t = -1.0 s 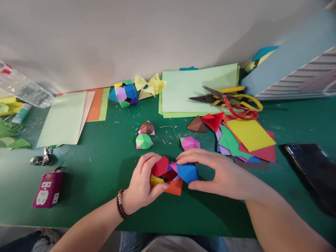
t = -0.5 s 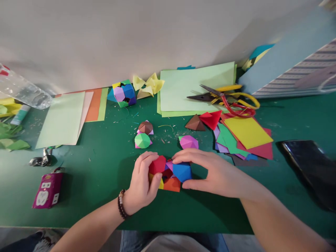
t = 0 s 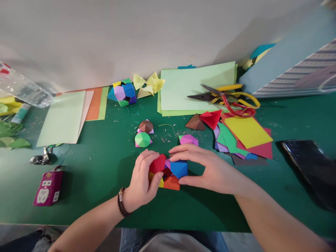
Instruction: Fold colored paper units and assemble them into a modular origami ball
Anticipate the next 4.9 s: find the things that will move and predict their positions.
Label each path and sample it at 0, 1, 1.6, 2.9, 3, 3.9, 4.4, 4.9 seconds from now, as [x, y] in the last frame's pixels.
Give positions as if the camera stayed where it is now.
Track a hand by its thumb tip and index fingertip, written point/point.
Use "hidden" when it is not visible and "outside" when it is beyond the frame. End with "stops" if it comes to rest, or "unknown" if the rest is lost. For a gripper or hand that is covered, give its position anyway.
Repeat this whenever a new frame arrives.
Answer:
left hand: [161, 173]/[161, 157] [158, 170]/[163, 157] [159, 171]/[156, 155] [164, 187]/[162, 164] [163, 187]/[161, 163] [166, 187]/[164, 164] [170, 192]/[166, 168] [166, 189]/[168, 168]
right hand: [178, 180]/[169, 162] [171, 174]/[165, 159] [176, 182]/[165, 164] [176, 178]/[166, 162] [176, 178]/[166, 162] [177, 179]/[167, 169] [177, 178]/[167, 168] [179, 179]/[172, 170]

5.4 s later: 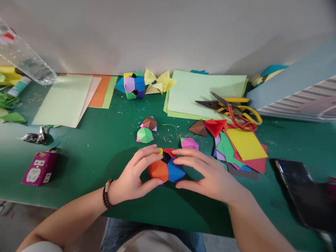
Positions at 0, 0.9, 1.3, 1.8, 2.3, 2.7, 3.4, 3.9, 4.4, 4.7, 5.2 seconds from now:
partly assembled multicolored origami ball: [165, 165] [168, 166] [171, 169] [171, 173] [172, 170] [170, 169] [169, 169] [171, 172] [174, 174] [175, 176] [171, 178]
blue origami unit: [175, 171] [182, 164] [184, 164] [186, 164] [178, 158] [175, 157] [181, 165] [181, 169] [184, 170] stops
left hand: [164, 185]/[165, 159] [172, 185]/[170, 165] [171, 185]/[172, 180] [173, 206]/[169, 155] [176, 199]/[170, 159] [175, 196]/[166, 158] [169, 194]/[176, 176] [171, 189]/[179, 184] [174, 199]/[184, 185] [170, 220]/[168, 165] [165, 200]/[164, 161]
right hand: [177, 179]/[172, 165] [186, 167]/[180, 164] [174, 172]/[168, 175] [175, 182]/[174, 190] [177, 180]/[173, 186] [176, 178]/[170, 182] [188, 178]/[186, 158] [179, 176]/[184, 152] [183, 174]/[185, 152] [198, 179]/[195, 158] [186, 176]/[180, 155]

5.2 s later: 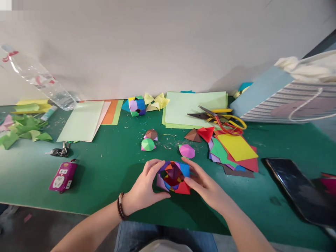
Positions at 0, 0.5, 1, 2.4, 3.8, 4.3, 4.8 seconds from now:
partly assembled multicolored origami ball: [173, 177] [167, 172] [162, 172] [154, 158] [158, 158] [159, 158] [161, 162]
blue origami unit: [184, 170] [173, 159] [167, 159] [154, 149] [157, 150] [157, 152] [157, 158]
green origami unit: [148, 144] [148, 144] [148, 144] [174, 156] [175, 152] [175, 153] [175, 157]
left hand: [170, 198]/[165, 162] [152, 163]/[158, 154] [163, 191]/[161, 157] [164, 176]/[150, 146] [165, 175]/[156, 145] [158, 165]/[157, 146] [157, 166]/[155, 154]
right hand: [184, 174]/[180, 159] [176, 167]/[166, 153] [175, 148]/[167, 139] [171, 165]/[171, 147] [172, 158]/[171, 143] [173, 160]/[169, 145] [175, 163]/[168, 149]

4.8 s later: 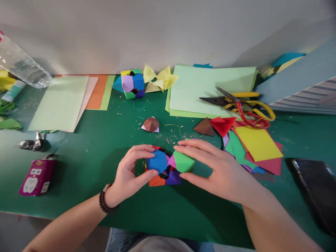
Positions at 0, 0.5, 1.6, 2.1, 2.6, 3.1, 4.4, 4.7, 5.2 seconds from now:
partly assembled multicolored origami ball: [163, 168] [163, 169] [166, 170] [166, 169] [164, 169] [162, 173] [158, 161] stops
blue origami unit: [157, 162] [157, 162] [159, 165] [159, 163] [158, 155] [165, 158] [163, 146] stops
green origami unit: [183, 161] [185, 161] [177, 164] [176, 163] [174, 161] [177, 179] [170, 167] [173, 164] [175, 159]
left hand: [157, 172]/[155, 157] [158, 173]/[156, 158] [160, 177]/[157, 163] [160, 173]/[156, 158] [169, 193]/[165, 145] [157, 187]/[168, 164] [162, 179]/[164, 160] stops
right hand: [182, 169]/[173, 149] [183, 168]/[176, 150] [174, 173]/[165, 152] [172, 172]/[165, 152] [178, 165]/[171, 147] [176, 182]/[163, 168] [172, 170]/[163, 158] [174, 170]/[163, 159] [172, 167]/[164, 159]

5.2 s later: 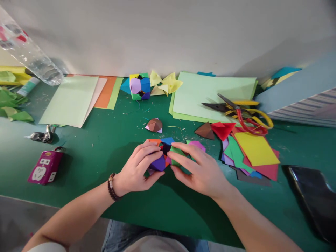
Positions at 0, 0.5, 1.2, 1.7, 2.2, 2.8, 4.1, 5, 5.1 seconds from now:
partly assembled multicolored origami ball: [162, 155] [163, 155] [164, 155] [164, 155] [164, 155] [164, 155] [162, 155] [167, 162] [167, 161]
blue origami unit: [167, 141] [169, 140] [169, 140] [169, 141] [169, 142] [169, 141] [170, 143] [173, 147] [173, 147]
green origami unit: [177, 155] [179, 154] [175, 157] [173, 159] [174, 158] [173, 158] [172, 158] [178, 170] [178, 170]
left hand: [163, 172]/[166, 156] [164, 171]/[166, 155] [165, 169]/[166, 155] [167, 173]/[164, 157] [168, 175]/[165, 157] [168, 173]/[165, 158] [157, 174]/[158, 140] [164, 188]/[162, 160] [164, 188]/[162, 161]
right hand: [174, 164]/[167, 155] [174, 161]/[168, 155] [172, 165]/[167, 152] [173, 167]/[167, 153] [173, 167]/[170, 161] [173, 166]/[169, 158] [173, 161]/[170, 143] [179, 176]/[174, 156] [179, 176]/[174, 157]

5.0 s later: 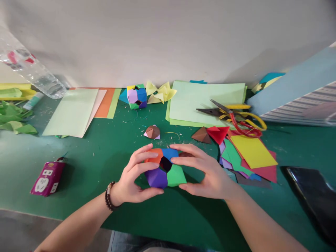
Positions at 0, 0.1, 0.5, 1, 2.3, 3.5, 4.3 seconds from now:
green origami unit: [176, 176] [176, 175] [177, 177] [177, 175] [171, 157] [163, 159] [161, 159]
left hand: [163, 194]/[160, 167] [163, 195]/[160, 168] [161, 197]/[160, 177] [162, 195]/[160, 172] [166, 199]/[157, 157] [166, 191]/[167, 171] [163, 204]/[158, 153]
right hand: [177, 182]/[170, 162] [177, 182]/[171, 163] [179, 183]/[172, 165] [178, 180]/[170, 163] [169, 189]/[163, 156] [171, 187]/[162, 182] [197, 160]/[192, 141]

